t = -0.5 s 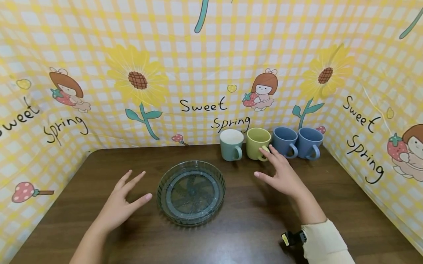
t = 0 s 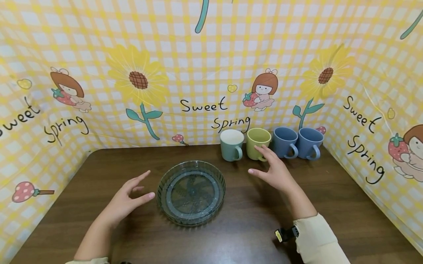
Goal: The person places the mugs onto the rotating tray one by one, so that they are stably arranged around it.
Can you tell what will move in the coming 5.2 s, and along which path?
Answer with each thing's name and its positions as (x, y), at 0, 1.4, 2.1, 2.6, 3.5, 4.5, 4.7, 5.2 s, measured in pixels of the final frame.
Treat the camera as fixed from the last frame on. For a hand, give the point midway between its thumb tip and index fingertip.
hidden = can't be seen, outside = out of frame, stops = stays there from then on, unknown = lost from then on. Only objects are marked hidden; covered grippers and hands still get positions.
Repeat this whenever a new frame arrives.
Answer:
left hand: (145, 180) (154, 183) (156, 185) stops
right hand: (244, 158) (232, 152) (229, 155) (233, 155) (234, 154) stops

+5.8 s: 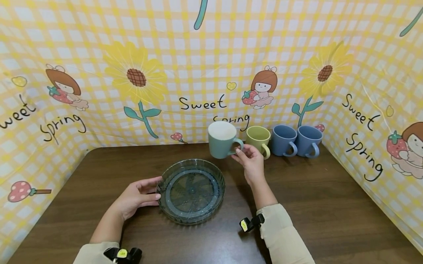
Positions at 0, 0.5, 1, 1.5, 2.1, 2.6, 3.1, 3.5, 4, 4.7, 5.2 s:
teal mug with white inside: (222, 139) (217, 139) (211, 140) (200, 144) (194, 145) (190, 147) (187, 150) (185, 151) (184, 155) (184, 161) (187, 161)
right hand: (230, 148) (227, 147) (222, 148) (214, 150) (208, 150) (203, 149) (201, 150) (199, 151) stops

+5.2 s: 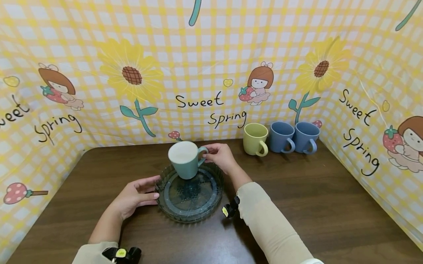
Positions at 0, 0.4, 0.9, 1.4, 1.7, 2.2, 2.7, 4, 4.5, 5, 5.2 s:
right hand: (195, 152) (199, 149) (208, 150) (216, 151) (219, 153) (225, 153) (231, 153) (255, 149) stops

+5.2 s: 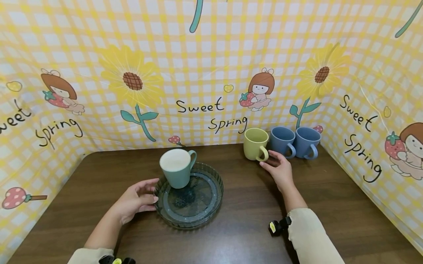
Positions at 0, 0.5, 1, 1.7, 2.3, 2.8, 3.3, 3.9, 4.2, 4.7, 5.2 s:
yellow-green mug: (256, 144) (256, 144) (257, 144) (258, 145) (259, 144) (254, 146) (252, 146) (248, 147) (247, 148) (245, 148) (238, 148)
right hand: (257, 156) (254, 158) (258, 156) (261, 155) (262, 154) (260, 154) (258, 154) (255, 155) (255, 155) (253, 156) (248, 156)

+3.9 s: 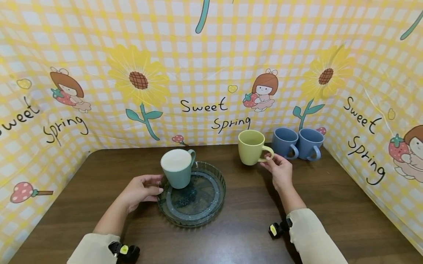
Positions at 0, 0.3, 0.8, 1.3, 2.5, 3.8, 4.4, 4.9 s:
yellow-green mug: (251, 147) (250, 148) (248, 148) (241, 148) (221, 155) (204, 165) stops
right hand: (258, 155) (257, 155) (255, 156) (251, 156) (233, 162) (216, 170) (213, 173) (214, 176)

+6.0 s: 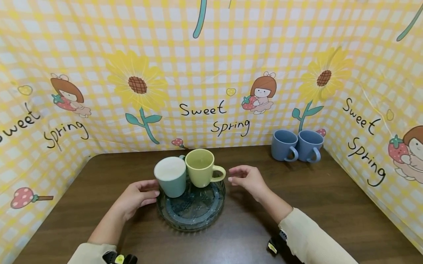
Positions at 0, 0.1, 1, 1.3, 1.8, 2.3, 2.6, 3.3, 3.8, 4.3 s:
left hand: (154, 185) (155, 185) (154, 188) (153, 190) (153, 191) (153, 192) (153, 193) (152, 194) (153, 197) (152, 198)
right hand: (221, 175) (224, 174) (240, 170) (246, 169) (258, 163) (267, 161) (274, 160) (284, 158) (289, 156) (288, 156)

